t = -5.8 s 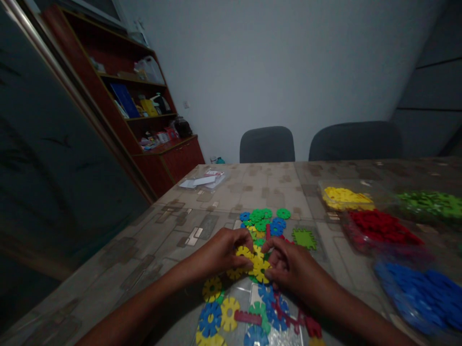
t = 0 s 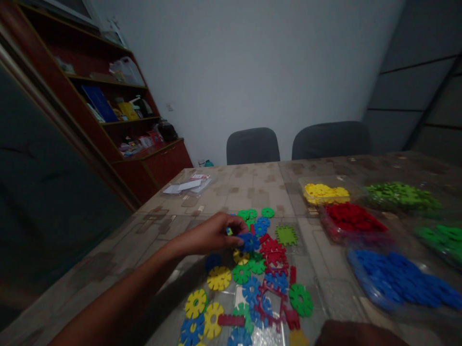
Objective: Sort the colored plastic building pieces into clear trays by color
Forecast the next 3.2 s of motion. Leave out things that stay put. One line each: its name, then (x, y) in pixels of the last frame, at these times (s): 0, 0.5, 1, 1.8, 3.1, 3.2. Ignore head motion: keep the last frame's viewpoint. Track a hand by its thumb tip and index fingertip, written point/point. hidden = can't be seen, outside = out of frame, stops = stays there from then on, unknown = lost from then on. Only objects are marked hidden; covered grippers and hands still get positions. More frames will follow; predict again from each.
left hand: (243, 246)/(244, 242) (363, 238)/(377, 233) (238, 226)/(243, 224) (241, 305)/(257, 284) (240, 256)/(247, 240) (239, 257)/(246, 241)

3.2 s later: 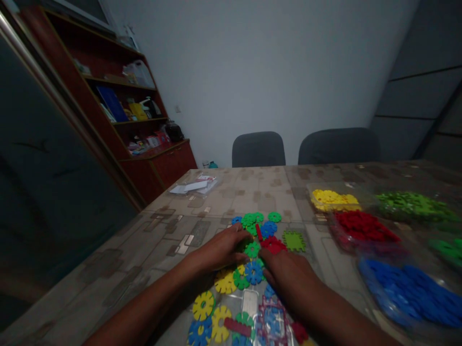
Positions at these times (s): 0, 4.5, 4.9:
blue snowflake disc: hidden (288, 296) (278, 275)
left hand: (247, 261)/(253, 245) (285, 313)/(291, 288) (279, 281)/(286, 270)

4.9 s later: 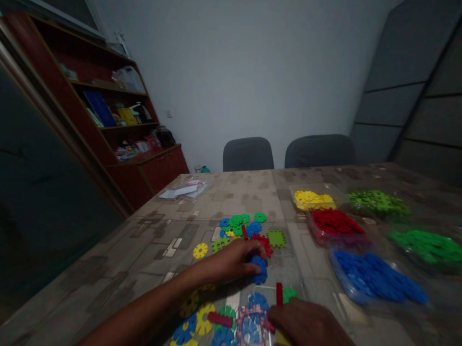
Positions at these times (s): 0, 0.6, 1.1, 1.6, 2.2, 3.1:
light green lattice square: (220, 245) (220, 245) (220, 245) (220, 245) (220, 245) (218, 270)
red toothed square piece: (262, 243) (262, 243) (262, 243) (262, 243) (263, 258) (260, 267)
left hand: (260, 275)/(265, 264) (332, 233)/(341, 224) (206, 243)/(212, 237) (235, 227)/(242, 218) (215, 250)/(222, 244) (219, 282)/(220, 267)

